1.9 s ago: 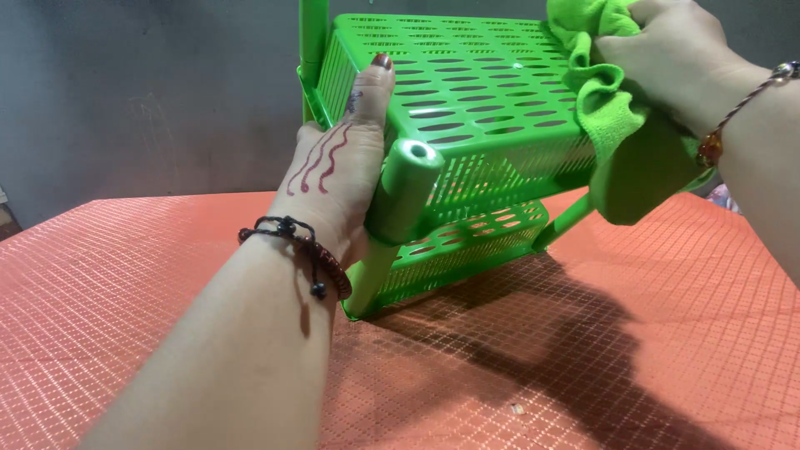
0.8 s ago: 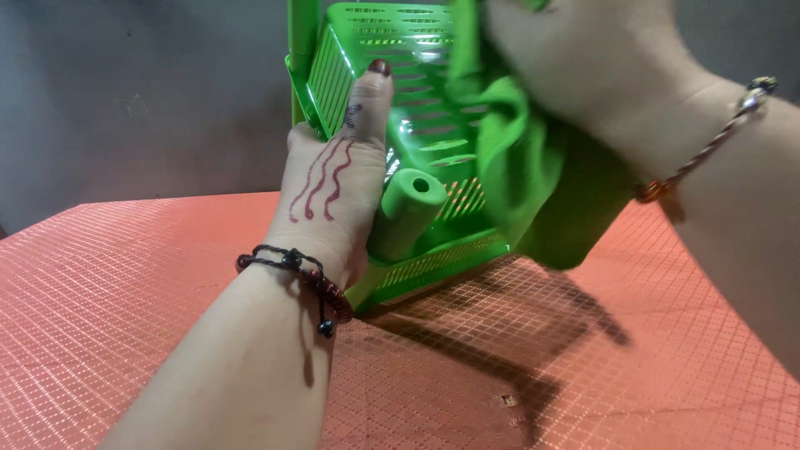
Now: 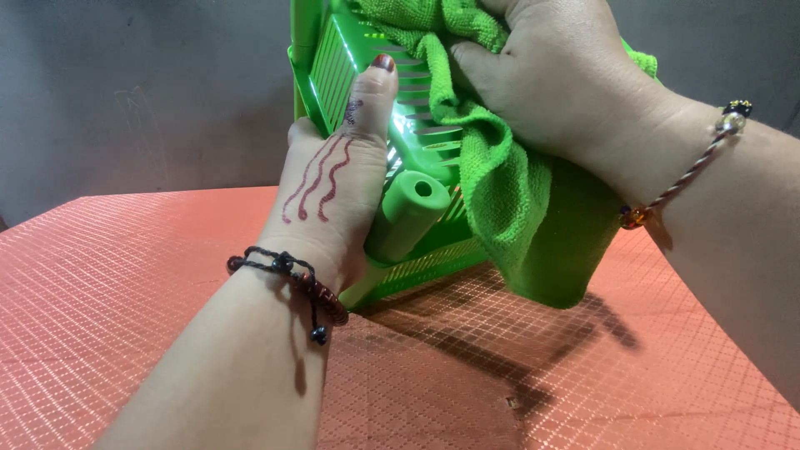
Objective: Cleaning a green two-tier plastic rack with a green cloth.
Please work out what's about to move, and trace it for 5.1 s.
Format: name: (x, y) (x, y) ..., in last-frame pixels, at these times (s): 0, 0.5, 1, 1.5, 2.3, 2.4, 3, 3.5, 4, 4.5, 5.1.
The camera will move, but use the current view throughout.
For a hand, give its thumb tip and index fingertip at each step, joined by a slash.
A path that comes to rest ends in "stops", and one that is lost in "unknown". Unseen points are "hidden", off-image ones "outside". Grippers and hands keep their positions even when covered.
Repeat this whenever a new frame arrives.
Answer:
green two-tier plastic rack: (431, 144) (438, 145) (447, 181) (443, 215) (444, 213) (445, 216) (433, 142) (448, 147) (484, 182) (481, 174) (479, 189)
green cloth: (512, 156) (543, 151) (619, 146) (487, 178) (500, 181) (507, 190) (540, 174) (546, 224) (502, 315) (524, 245) (499, 304)
left hand: (357, 157)/(345, 148) (388, 89)/(348, 71) (441, 221)/(389, 167) (427, 258)/(408, 209) (386, 191)/(368, 152) (355, 139)/(384, 149) (388, 131)/(402, 115) (409, 248)/(408, 214) (441, 287)/(427, 288) (421, 284)/(415, 278) (427, 288)/(423, 271)
right hand: (454, 53)/(445, 8) (510, 52)/(510, 13) (652, 92)/(655, 59) (471, 119)/(468, 77) (472, 118)/(483, 69) (466, 130)/(483, 80) (544, 180)/(557, 119) (537, 188)/(538, 162) (417, 294)/(410, 279) (495, 251)/(488, 240) (436, 287)/(425, 254)

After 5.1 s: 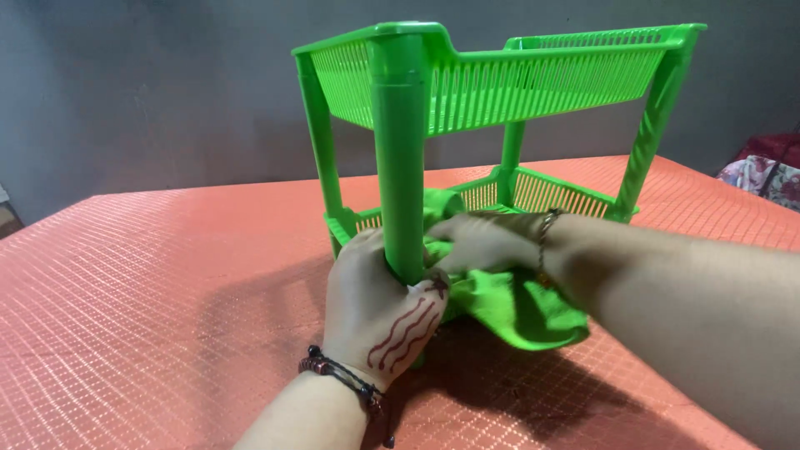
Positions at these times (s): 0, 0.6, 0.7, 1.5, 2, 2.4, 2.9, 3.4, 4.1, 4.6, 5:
green two-tier plastic rack: (481, 169) (486, 162) (488, 162) (482, 160) (488, 158) (487, 157) (490, 164) (494, 156) (488, 160) (487, 161) (492, 156)
green cloth: (500, 288) (468, 304) (463, 304) (480, 281) (489, 274) (514, 242) (495, 276) (482, 277) (496, 270) (486, 271) (523, 247)
left hand: (429, 272)/(424, 255) (406, 254)/(395, 233) (404, 254)/(395, 233) (402, 255)/(390, 221) (406, 255)/(395, 215) (400, 257)/(392, 228) (402, 259)/(396, 233) (410, 252)/(397, 230) (404, 256)/(395, 235) (395, 253)/(392, 230) (396, 254)/(388, 239)
right hand: (437, 271)/(424, 239) (401, 264)/(412, 250) (394, 266)/(403, 255) (427, 255)/(427, 244) (445, 263)/(437, 234) (497, 241)/(491, 216) (447, 256)/(458, 236) (425, 267)/(420, 240) (452, 257)/(458, 241) (444, 261)/(436, 236) (497, 238)/(503, 213)

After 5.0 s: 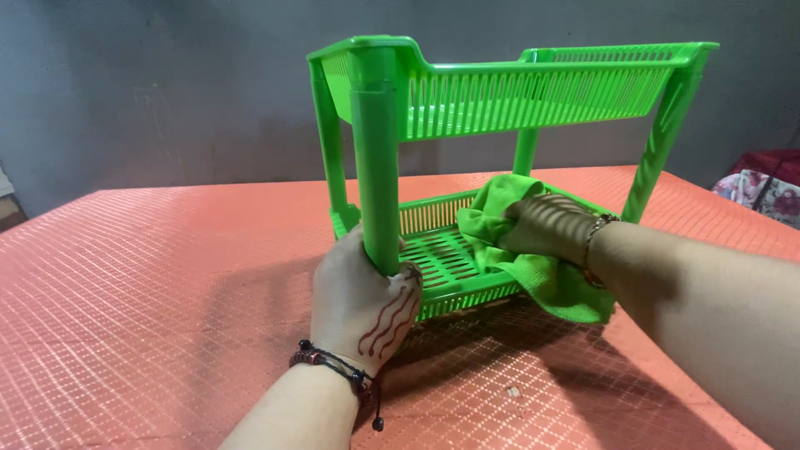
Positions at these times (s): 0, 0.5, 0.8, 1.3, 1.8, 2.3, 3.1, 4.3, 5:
green cloth: (525, 256) (463, 308) (496, 264) (466, 288) (519, 248) (456, 294) (455, 282) (460, 262) (452, 306)
right hand: (499, 248)/(505, 223) (404, 269)/(394, 252) (454, 247)/(450, 255) (423, 274)/(422, 251) (488, 245)/(489, 237) (411, 253)/(422, 223) (413, 256)/(429, 238) (428, 261)/(414, 236) (384, 273)/(380, 264)

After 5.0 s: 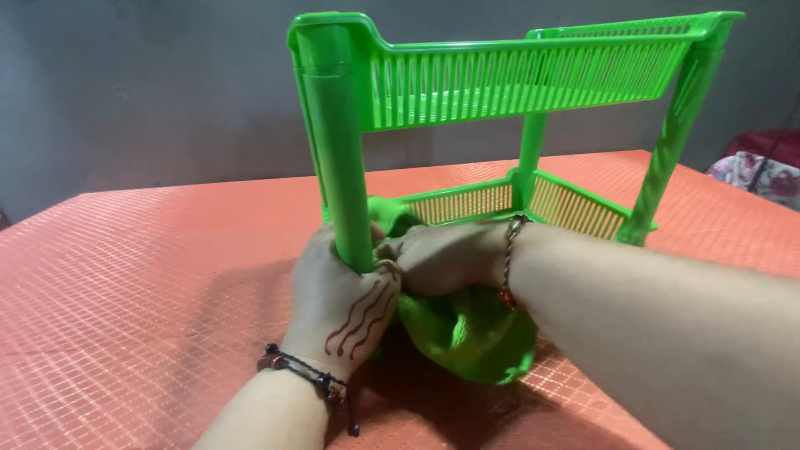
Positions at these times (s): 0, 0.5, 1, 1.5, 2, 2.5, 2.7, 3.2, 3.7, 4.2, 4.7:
green two-tier plastic rack: (494, 162) (497, 163) (504, 160) (487, 156) (505, 160) (504, 156) (512, 155) (502, 152) (512, 157) (512, 161) (477, 158)
green cloth: (456, 306) (532, 239) (480, 277) (460, 292) (522, 251) (467, 298) (519, 259) (490, 317) (566, 240) (478, 281) (728, 136)
left hand: (387, 260)/(380, 236) (382, 252)/(378, 242) (386, 259)/(383, 246) (380, 256)/(373, 243) (388, 256)/(386, 249) (393, 252)/(387, 241) (389, 255)/(386, 240) (398, 245)/(391, 235) (396, 256)/(388, 242) (383, 249)/(370, 213) (369, 124)/(370, 109)
right hand: (385, 274)/(382, 263) (505, 224)/(498, 227) (431, 249)/(434, 236) (405, 254)/(399, 236) (474, 240)/(477, 230) (402, 264)/(389, 250) (476, 246)/(465, 247) (401, 234)/(428, 248) (542, 250)/(562, 227) (446, 305)/(452, 247) (750, 124)/(754, 90)

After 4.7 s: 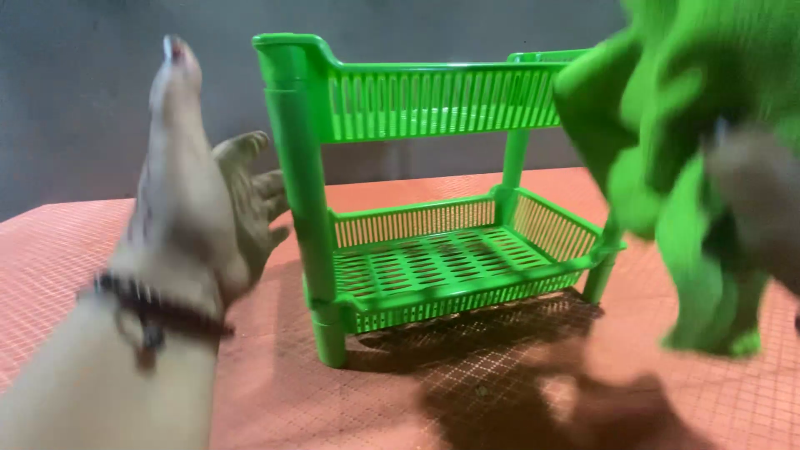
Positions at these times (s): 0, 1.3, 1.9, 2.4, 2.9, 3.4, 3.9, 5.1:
green two-tier plastic rack: (450, 181) (477, 190) (487, 193) (483, 194) (498, 199) (484, 200) (484, 194) (468, 205)
green cloth: (675, 162) (445, 219) (549, 213) (485, 230) (511, 235) (523, 246) (446, 239) (543, 251)
left hand: (347, 151)/(349, 136) (391, 277)/(385, 195) (347, 315)/(343, 252) (339, 350)/(335, 290) (335, 349)/(332, 289) (338, 349)/(334, 291) (343, 350)/(339, 291) (377, 304)/(383, 213)
right hand: (692, 153)/(695, 121) (409, 227)/(426, 164) (504, 222)/(544, 156) (454, 242)/(467, 195) (464, 253)/(480, 205) (511, 247)/(512, 207) (403, 291)/(402, 245) (504, 260)/(525, 223)

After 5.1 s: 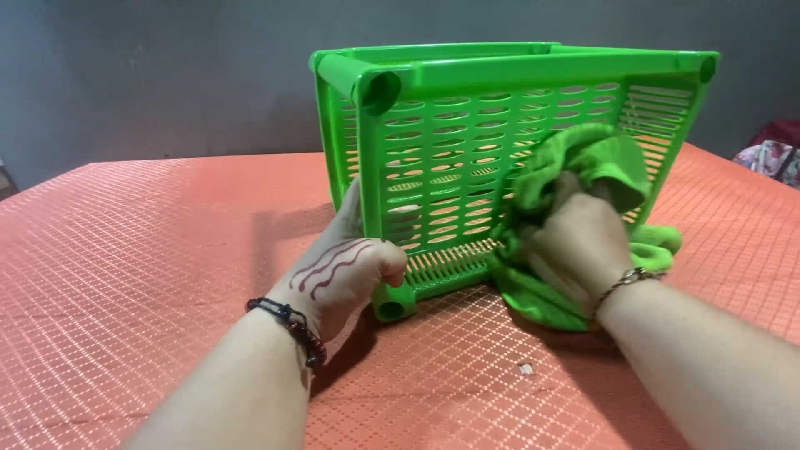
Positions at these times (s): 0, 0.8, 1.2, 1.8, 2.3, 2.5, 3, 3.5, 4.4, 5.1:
green two-tier plastic rack: (500, 162) (499, 170) (516, 162) (505, 159) (507, 167) (506, 171) (498, 167) (497, 163) (494, 165) (504, 160)
green cloth: (575, 219) (583, 232) (482, 231) (525, 209) (553, 205) (590, 196) (478, 200) (596, 134) (589, 147) (476, 167)
left hand: (396, 269)/(404, 172) (398, 266)/(397, 160) (403, 269)/(397, 159) (401, 278)/(408, 167) (394, 277)/(395, 164) (404, 266)/(401, 173) (412, 267)/(407, 180) (344, 328)/(343, 263) (343, 363)/(345, 298) (349, 349)/(350, 284)
right hand: (531, 227)/(557, 188) (548, 221)/(569, 176) (438, 255)/(428, 192) (465, 240)/(477, 165) (501, 221)/(527, 157) (565, 193)/(592, 150) (432, 75)/(436, 36) (606, 24)/(607, 22) (592, 25)/(606, 43) (452, 24)/(471, 32)

